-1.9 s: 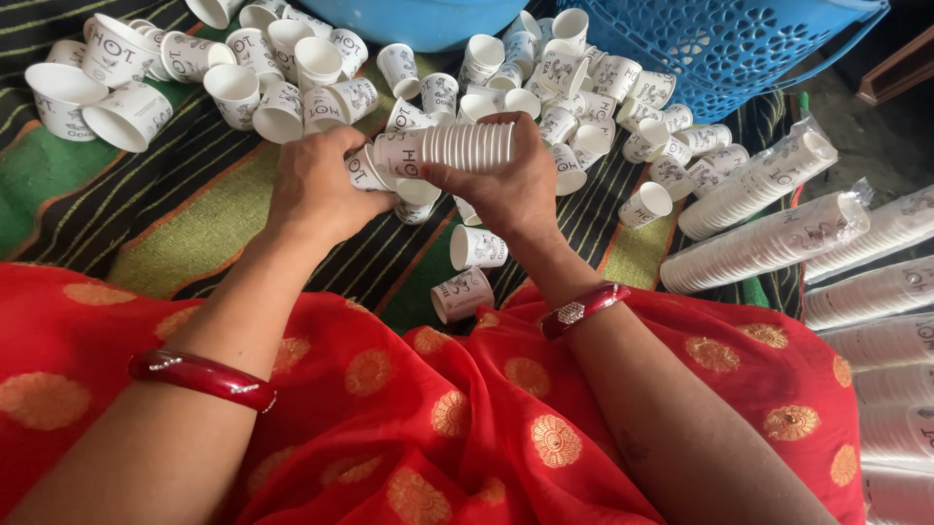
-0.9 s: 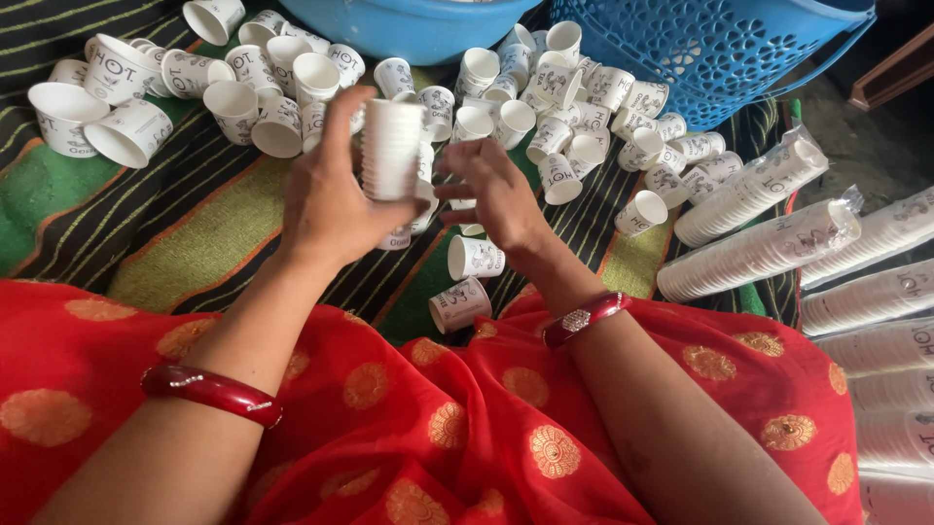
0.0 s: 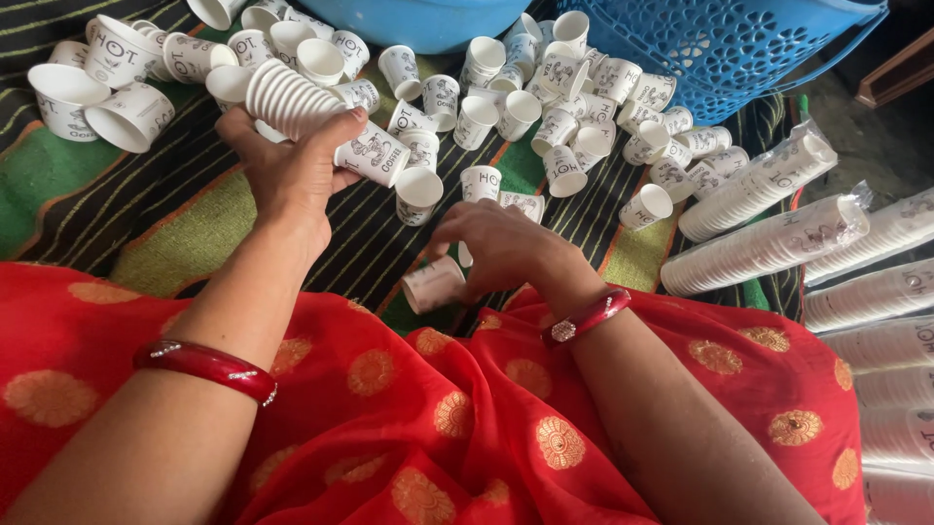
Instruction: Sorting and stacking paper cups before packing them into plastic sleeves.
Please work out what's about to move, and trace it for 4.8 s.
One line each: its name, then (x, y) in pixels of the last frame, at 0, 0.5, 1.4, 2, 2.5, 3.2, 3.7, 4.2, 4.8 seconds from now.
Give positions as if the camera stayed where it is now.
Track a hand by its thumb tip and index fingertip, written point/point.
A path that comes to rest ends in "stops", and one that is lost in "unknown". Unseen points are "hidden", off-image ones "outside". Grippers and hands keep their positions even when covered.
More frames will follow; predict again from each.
stack of nested paper cups: (327, 122) (329, 118) (401, 98) (417, 118) (411, 122) (421, 133) (398, 116) (388, 90) (349, 102)
white printed paper cup: (433, 284) (430, 195) (457, 183) (468, 161) hidden hidden hidden (467, 159) (449, 176)
left hand: (357, 120)/(266, 102) (368, 120)/(253, 87) (456, 153)/(342, 55) (462, 169)/(375, 68) (450, 169)/(372, 75) (450, 188)/(390, 82) (440, 164)/(356, 61) (444, 153)/(331, 43) (409, 132)/(273, 53)
right hand: (467, 300)/(433, 257) (424, 229)/(442, 178) (436, 213)/(457, 161) (431, 197)/(454, 141) (469, 177)/(451, 128) (423, 171)/(434, 129) (428, 178)/(447, 127) (443, 181)/(464, 139) (436, 205)/(469, 144)

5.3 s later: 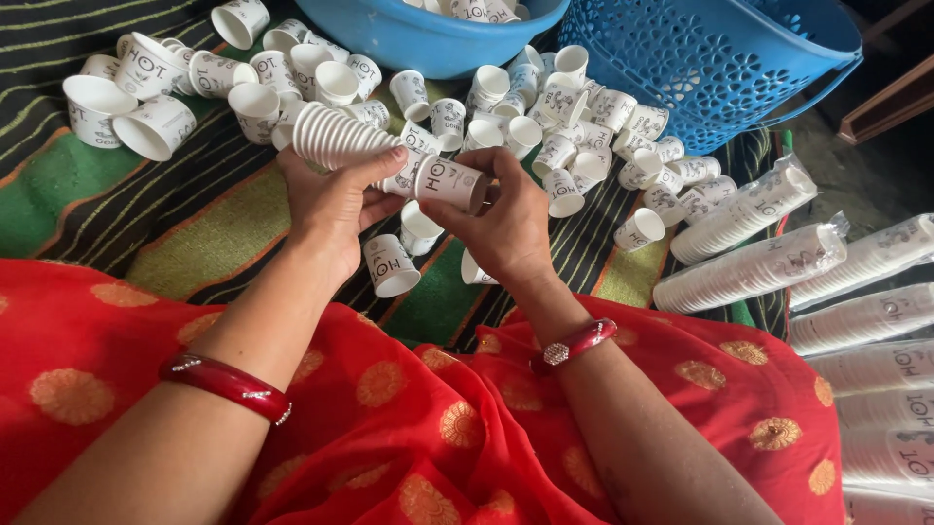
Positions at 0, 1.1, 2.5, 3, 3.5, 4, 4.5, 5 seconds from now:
stack of nested paper cups: (355, 147) (333, 132) (334, 141) (353, 146) (297, 123) (299, 126) (290, 117) (300, 126)
white printed paper cup: (390, 265) (375, 265) (447, 144) (431, 156) hidden hidden hidden hidden
white printed paper cup: (420, 227) (420, 227) (420, 227) (420, 227) (420, 227) (420, 227) (339, 190) (454, 150)
left hand: (399, 157)/(318, 128) (364, 129)/(279, 120) (366, 132)/(286, 138) (373, 135)/(309, 137) (321, 103)/(252, 116) (314, 102)/(251, 106) (306, 89)/(262, 91) (329, 106)/(244, 128)
right hand: (425, 207)/(467, 164) (360, 293)/(389, 239) (430, 150)/(480, 135) (419, 164)/(456, 137) (367, 240)/(407, 134) (349, 275)/(346, 190) (328, 241)/(319, 161) (432, 169)/(465, 126)

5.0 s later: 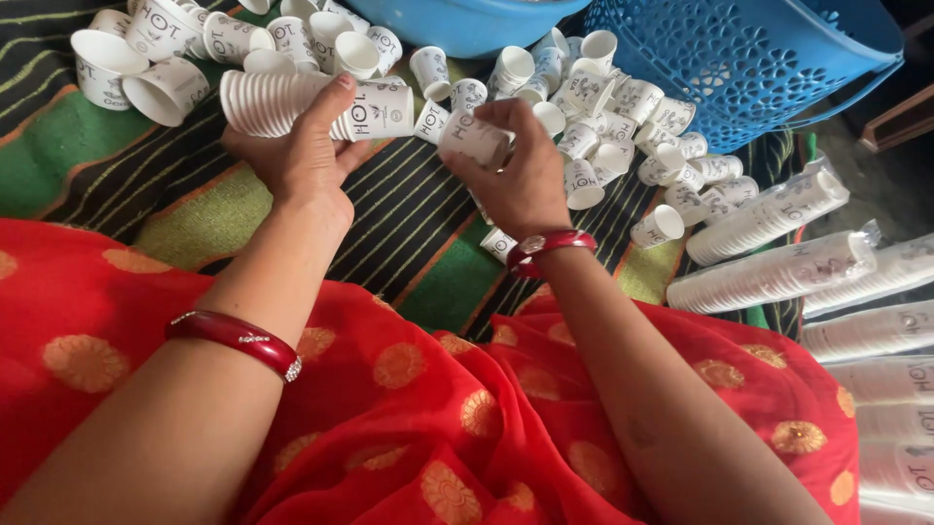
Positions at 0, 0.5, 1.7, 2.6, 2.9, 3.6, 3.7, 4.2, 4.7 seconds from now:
stack of nested paper cups: (317, 106) (374, 130) (383, 134) (372, 132) (371, 131) (397, 142) stops
white printed paper cup: (499, 244) (499, 244) (490, 236) (468, 186) (469, 176) (458, 164) hidden hidden hidden
white printed paper cup: (474, 140) (477, 164) (443, 151) hidden hidden hidden hidden hidden hidden
white printed paper cup: (542, 221) (542, 221) (542, 221) (542, 221) (542, 221) hidden hidden hidden (526, 231)
left hand: (349, 87)/(259, 106) (422, 128)/(326, 107) (411, 127)/(329, 123) (404, 125)/(314, 123) (408, 129)/(308, 118) (424, 136)/(341, 126) stops
right hand: (449, 158)/(485, 116) (463, 195)/(485, 138) (467, 266)/(487, 191) (443, 210)/(473, 146) (443, 202)/(474, 137) (515, 144)/(515, 129) (508, 166)/(522, 144) (529, 202)/(551, 190) (511, 259)/(533, 208)

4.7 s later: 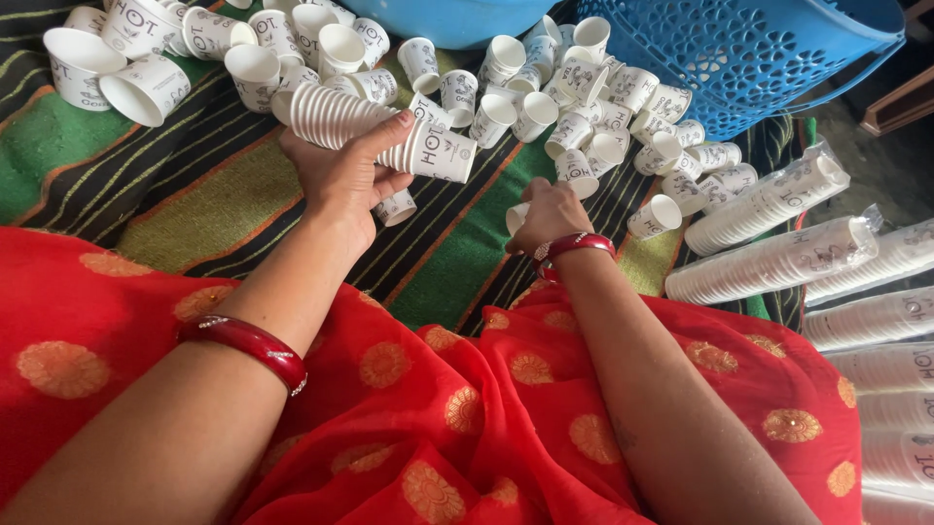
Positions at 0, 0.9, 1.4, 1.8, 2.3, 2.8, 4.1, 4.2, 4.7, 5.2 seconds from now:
stack of nested paper cups: (382, 133) (374, 131) (380, 134) (364, 118) (362, 119) (348, 111) (347, 117) (347, 118) (376, 126) (379, 128)
white printed paper cup: (395, 206) (395, 206) (395, 206) (395, 206) (395, 206) (375, 207) (473, 127) (472, 127) (453, 135) (445, 138)
white printed paper cup: (520, 220) (512, 130) (458, 147) (433, 121) hidden hidden hidden hidden hidden hidden
left hand: (408, 125)/(320, 116) (399, 118)/(315, 123) (406, 118)/(333, 116) (376, 95)/(308, 102) (374, 97)/(300, 109) (361, 89)/(291, 91) (369, 91)/(292, 113) (367, 93)/(293, 114) (391, 105)/(328, 110) (389, 104)/(317, 115)
right hand: (507, 249)/(529, 197) (500, 123)/(526, 104) (441, 170)/(475, 130) (472, 145)/(476, 135) (390, 243)/(393, 168) (367, 283)/(345, 232) (465, 130)/(489, 98) (463, 129)/(489, 96) (443, 141)/(467, 99) (547, 183)/(587, 145)

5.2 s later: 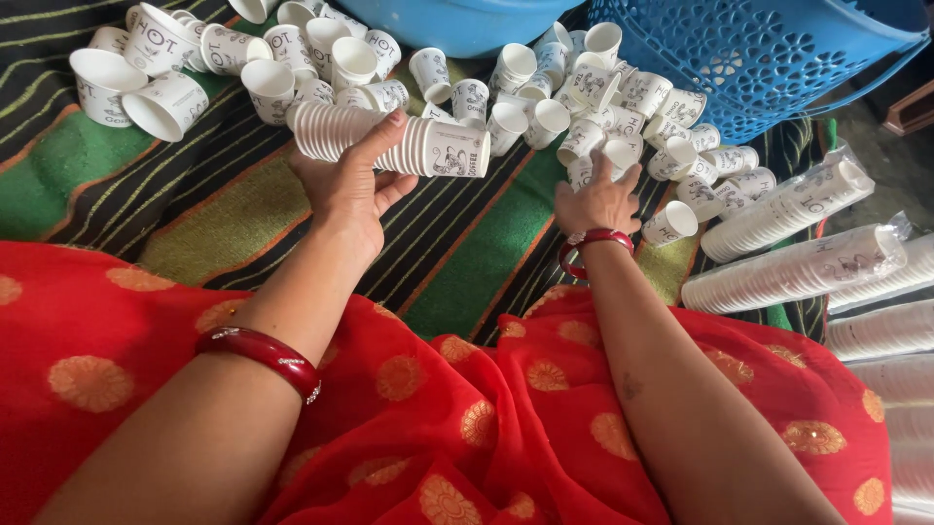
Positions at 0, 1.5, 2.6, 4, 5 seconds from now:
stack of nested paper cups: (391, 140) (380, 132) (369, 138) (385, 141) (397, 148)
white printed paper cup: (582, 174) (507, 125) (490, 131) (453, 147) hidden
white printed paper cup: (504, 128) hidden hidden (515, 130) (471, 141)
left hand: (401, 118)/(331, 129) (384, 106)/(324, 132) (384, 114)/(314, 135) (397, 119)/(323, 130) (394, 122)/(372, 133)
right hand: (558, 190)/(598, 151) (487, 144)/(526, 106) (466, 158)/(512, 116) (502, 164)/(529, 110) (453, 159)/(486, 108)

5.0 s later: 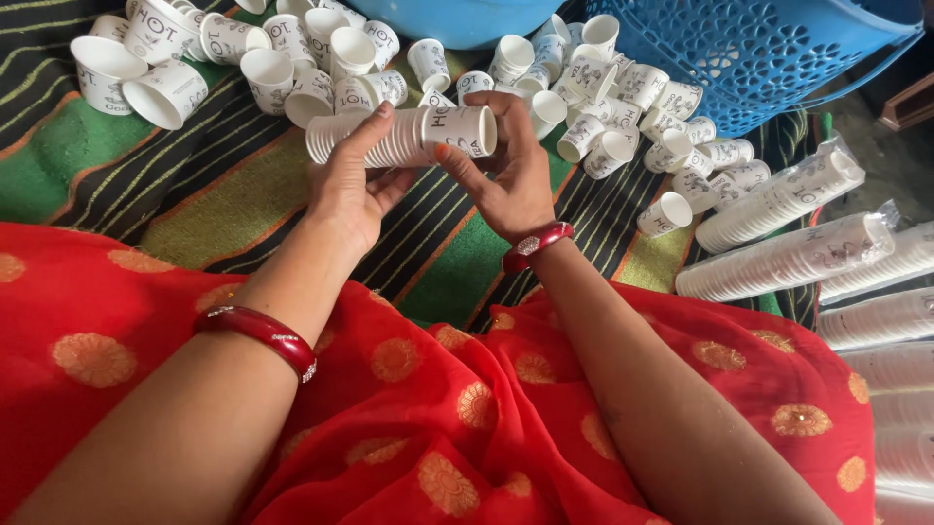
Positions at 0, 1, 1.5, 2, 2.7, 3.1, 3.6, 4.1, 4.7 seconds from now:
stack of nested paper cups: (387, 139) (449, 192) (440, 195) (443, 193) (441, 195) (439, 195) (438, 194) (429, 192) (440, 201)
left hand: (383, 112)/(362, 124) (357, 179)/(319, 177) outside outside outside outside unknown
right hand: (441, 149)/(475, 98) (438, 168)/(487, 135) (413, 189)/(461, 147) (414, 190)/(460, 141) (408, 195)/(454, 148) (411, 190)/(462, 144) (409, 190)/(457, 140) (398, 200)/(458, 126) (654, 51)/(615, 42)

